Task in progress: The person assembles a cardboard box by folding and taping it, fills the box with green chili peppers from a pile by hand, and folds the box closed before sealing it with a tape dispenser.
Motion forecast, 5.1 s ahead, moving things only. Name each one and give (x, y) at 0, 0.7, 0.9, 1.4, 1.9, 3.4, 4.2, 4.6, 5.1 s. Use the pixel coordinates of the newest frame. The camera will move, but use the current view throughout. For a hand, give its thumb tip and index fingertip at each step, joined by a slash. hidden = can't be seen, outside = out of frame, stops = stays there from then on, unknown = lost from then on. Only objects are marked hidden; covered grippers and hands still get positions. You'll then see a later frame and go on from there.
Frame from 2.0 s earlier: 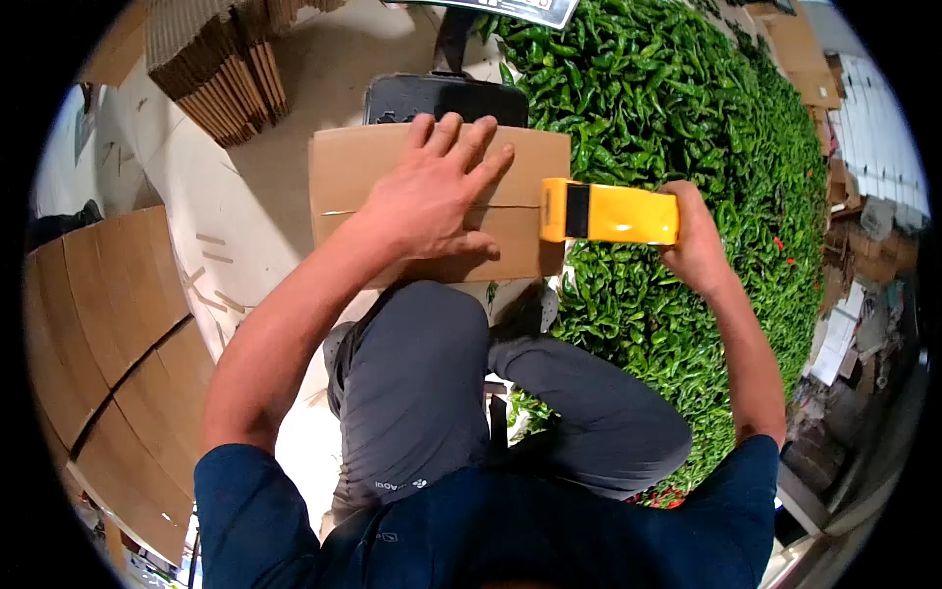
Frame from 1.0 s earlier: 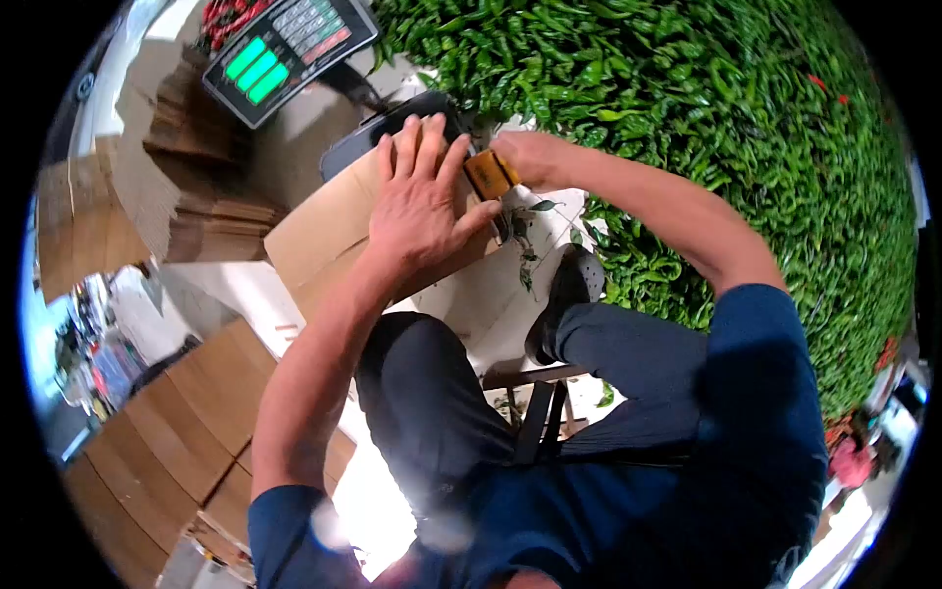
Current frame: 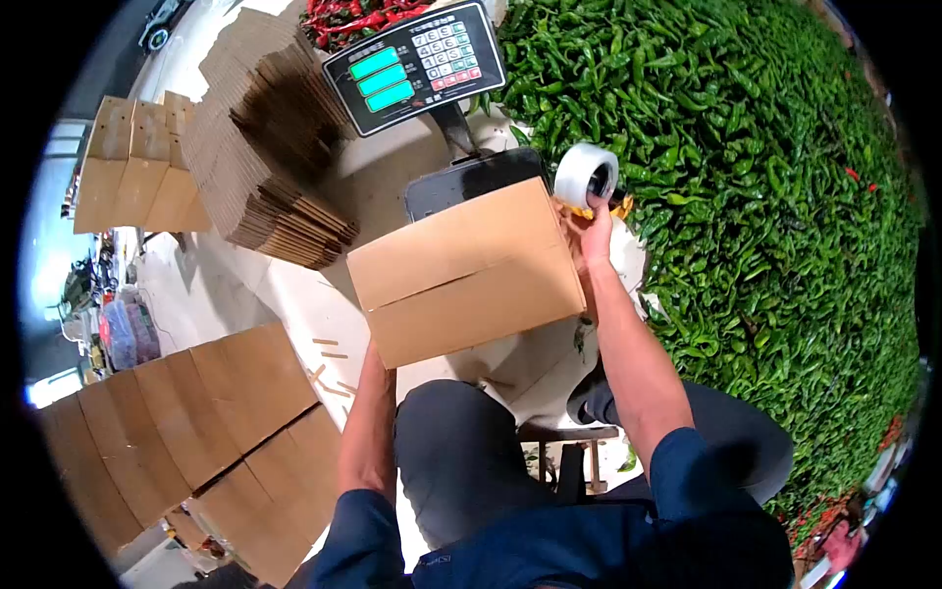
cardboard box with green print: (468, 274) (479, 267) (491, 264) (487, 265) (490, 263) (450, 234) (470, 258) (472, 259) (445, 250)
yellow tape dispenser: (592, 186) (623, 261) (620, 279) (600, 288) (557, 346) (575, 269) (573, 266) (545, 361) (553, 228)
left hand: (374, 289)/(397, 281) (400, 230)/(367, 197) (412, 205)/(391, 199) (418, 206)/(391, 201) (403, 210)/(383, 210) (349, 188)/(388, 190) (390, 167)/(390, 150) (423, 172)/(408, 176) (353, 252)/(370, 249)
right hand: (586, 192)/(554, 191) (633, 273)/(631, 240) (625, 284)/(622, 243) (616, 300)/(584, 263) (548, 366)/(584, 318) (582, 286)/(572, 244) (583, 281)/(570, 238) (554, 376)/(555, 323) (568, 246)/(547, 210)

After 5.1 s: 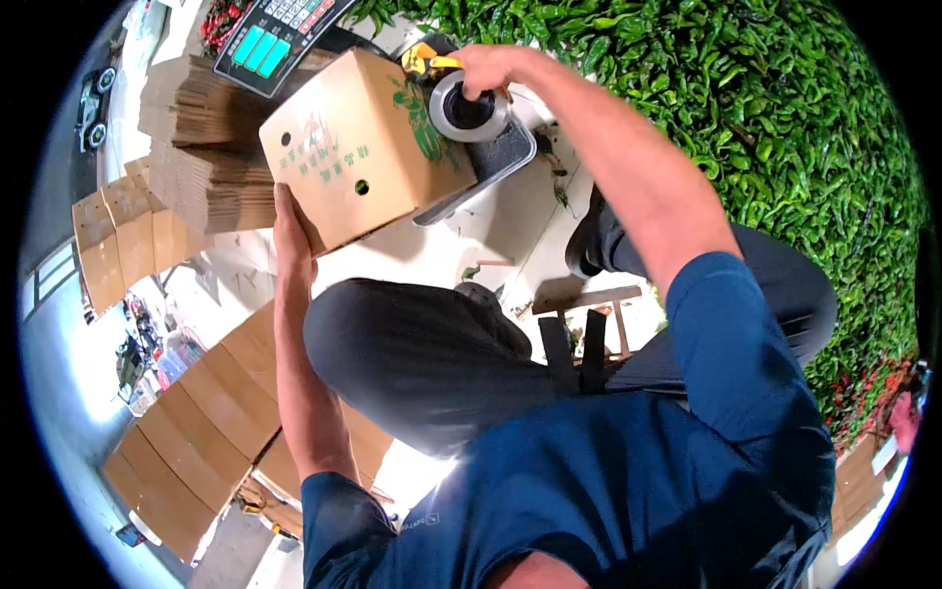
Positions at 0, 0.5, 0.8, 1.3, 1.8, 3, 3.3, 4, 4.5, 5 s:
cardboard box with green print: (362, 150) (359, 151) (351, 166) (349, 165) (349, 155) (274, 568) (280, 530) stops
yellow tape dispenser: (456, 88) (490, 222) (472, 181) (466, 211) hidden hidden hidden hidden hidden hidden
left hand: (275, 186)/(303, 180) (281, 189)/(309, 184) (301, 220)/(324, 201) (298, 219)/(327, 199) (272, 185)/(257, 193) (333, 545)/(330, 536) (334, 526)/(332, 519) (353, 446)/(356, 436) (273, 491)/(268, 478) (170, 567)/(168, 571)
right hand: (475, 97)/(446, 76) (503, 235)/(493, 177) (482, 196)/(490, 140) (470, 225)/(468, 212) (514, 145)/(520, 152) (248, 530)/(234, 521) (309, 426)/(299, 407) (323, 345)/(304, 305) (426, 267)/(435, 225) (452, 253)/(448, 217)

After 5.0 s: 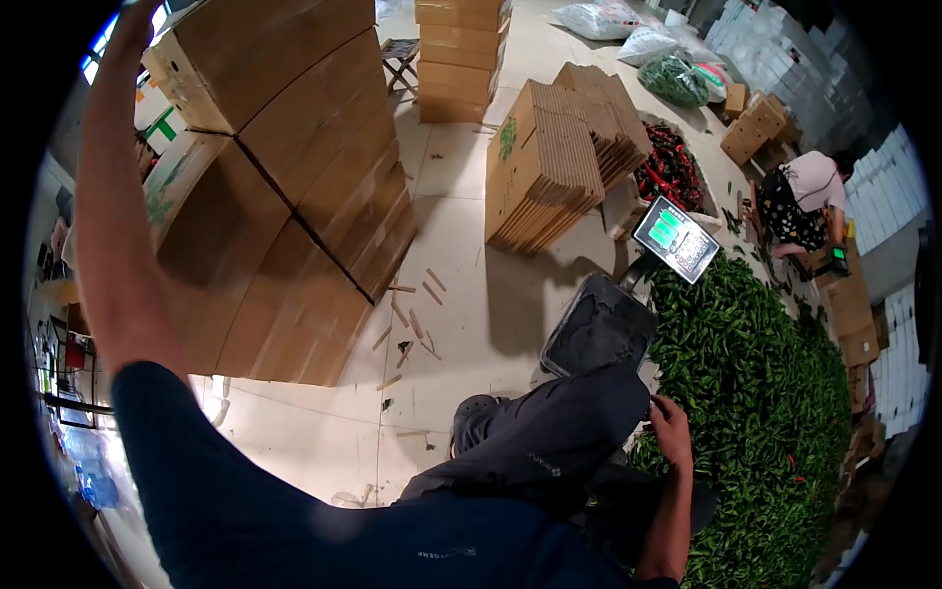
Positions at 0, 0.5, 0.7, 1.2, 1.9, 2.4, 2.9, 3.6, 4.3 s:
cardboard box with green print: hidden hidden hidden hidden (524, 160) (530, 162) (464, 276) (661, 329) (673, 318)
right hand: (653, 407)/(652, 395) (627, 408)/(629, 400) (622, 415)/(622, 401) (625, 424)/(624, 415) (624, 438)/(631, 424) (616, 432)/(621, 416) (621, 441)/(625, 427) (739, 360)/(726, 363) (737, 350)/(721, 356)

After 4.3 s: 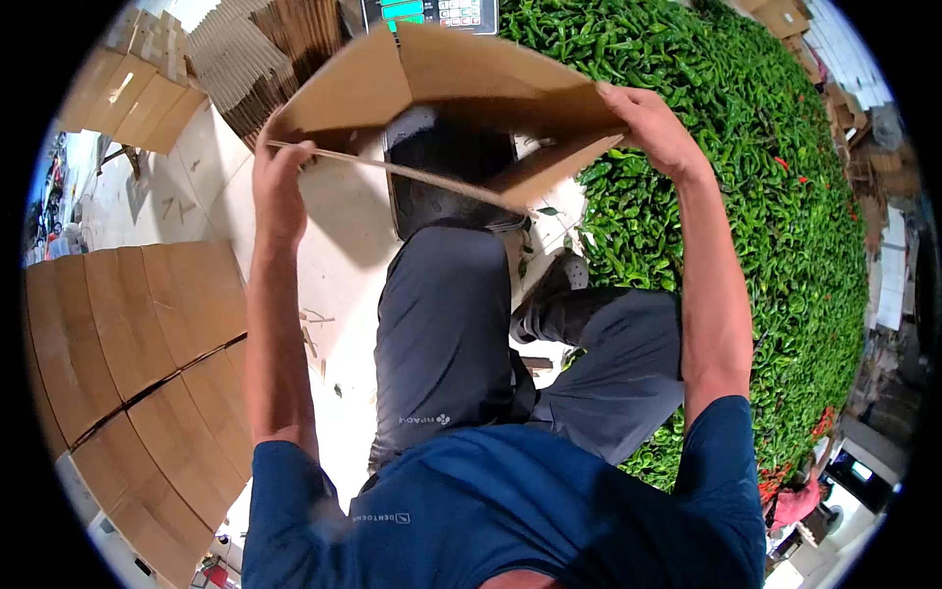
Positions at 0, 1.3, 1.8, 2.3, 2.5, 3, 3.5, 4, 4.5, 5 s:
yellow tape dispenser: hidden (515, 300) (515, 300) (492, 304) (486, 305) (528, 283) (620, 20) (471, 12) (452, 33) (456, 59)
cardboard box with green print: (442, 118) (461, 141) (462, 144) (464, 143) (465, 144) (466, 146) (465, 146) stops
left hand: (298, 134)/(296, 104) (420, 136)/(426, 111) (418, 108)/(399, 67) (395, 111)/(367, 84) (398, 107)/(373, 84) (390, 114)/(385, 126) (388, 112)/(384, 122) (383, 116)/(376, 123) (382, 113)/(376, 120) (432, 70)/(443, 85)
right hand: (598, 83)/(585, 101) (549, 155)/(554, 147) (536, 94)/(580, 88) (574, 159)/(555, 160) (500, 308)/(501, 300) (548, 279)/(544, 270) (609, 91)/(617, 78) (552, 100)/(572, 77) (550, 114)/(570, 87) (545, 135)/(574, 94)

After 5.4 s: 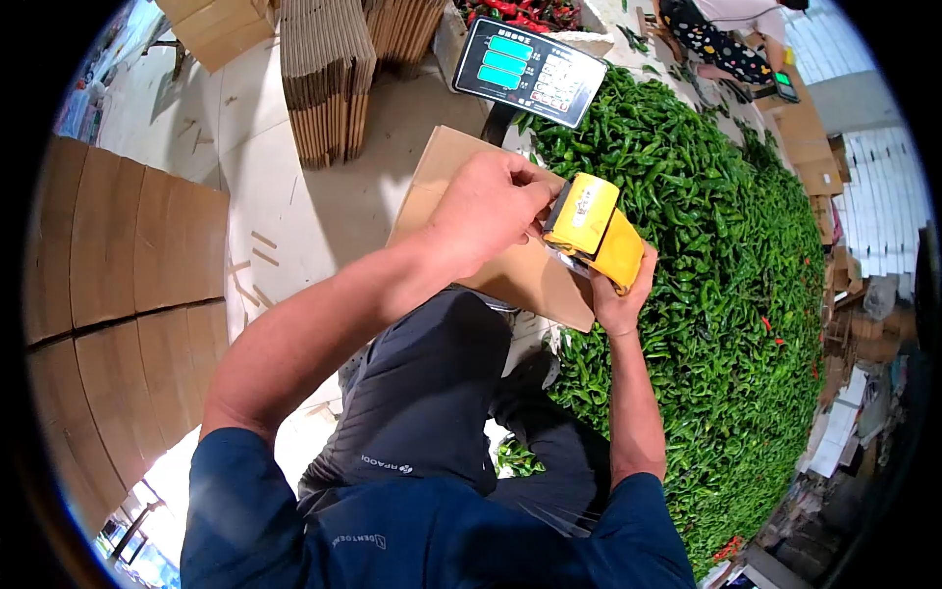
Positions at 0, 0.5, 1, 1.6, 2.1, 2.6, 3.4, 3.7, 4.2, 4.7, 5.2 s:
yellow tape dispenser: (595, 233) (534, 220) (480, 200) (501, 210) (507, 209) (669, 277) (609, 271) (566, 265) (587, 268) (454, 362) (443, 362)
cardboard box with green print: (493, 233) (493, 233) (493, 233) (474, 219) (486, 221) (517, 230) (538, 248) (551, 257) (534, 255) (475, 219) (450, 214)
left hand: (548, 185)/(551, 192) (341, 152)/(344, 164) (372, 178)/(375, 187) (402, 156)/(419, 129) (438, 236)/(450, 143) (434, 238)/(454, 156) (594, 290)/(626, 230) (606, 294)/(633, 240) (606, 254)/(626, 222) (429, 175)/(427, 132) (387, 210)/(393, 200)
right hand: (591, 265)/(626, 237) (562, 260)/(598, 230) (548, 245)/(580, 216) (559, 250)/(578, 225) (552, 245)/(577, 220) (684, 302)/(701, 268) (598, 300)/(620, 254) (571, 284)/(580, 262) (557, 281)/(558, 268) (476, 362)/(475, 345) (563, 242)/(539, 231)

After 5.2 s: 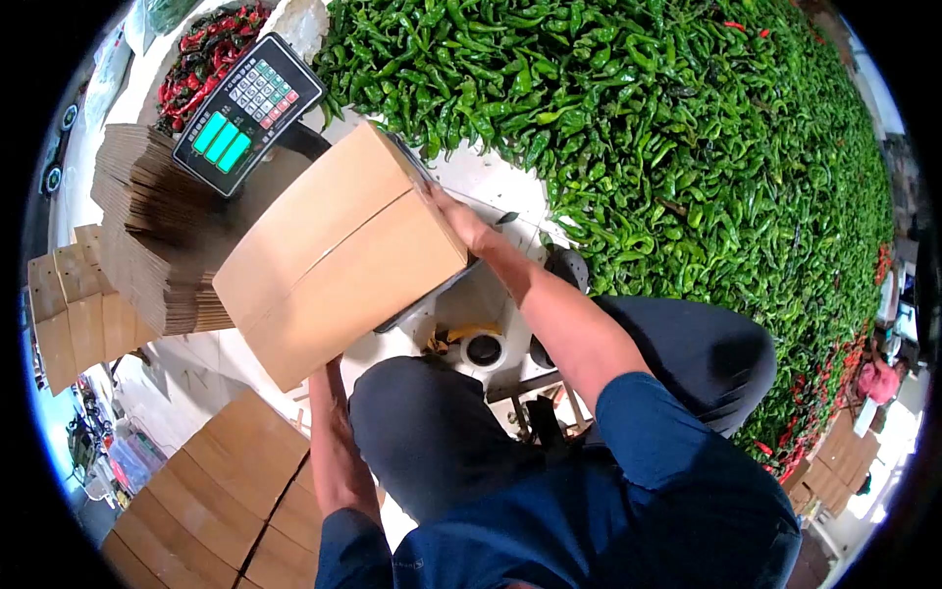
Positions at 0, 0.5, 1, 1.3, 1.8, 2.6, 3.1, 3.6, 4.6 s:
cardboard box with green print: (346, 253) (327, 245) (324, 236) (317, 232) stops
bunch of green chili peppers: hidden hidden hidden hidden hidden hidden hidden (618, 51) (623, 88)
left hand: (301, 312)/(304, 294) (304, 353)/(318, 347) (247, 366)/(266, 342) (259, 353)/(273, 351) (257, 351)/(266, 356) (328, 415)/(332, 418) (569, 228)/(534, 177) (586, 19)/(564, 43) (594, 60)/(613, 78)
right hand: (428, 178)/(411, 187) (419, 209)/(456, 263) (405, 230)/(439, 227) (405, 214)/(414, 207) (409, 218)/(412, 212) (379, 211)/(422, 217) (671, 126)/(692, 103) (644, 29)/(677, 9) (635, 103)/(654, 57)

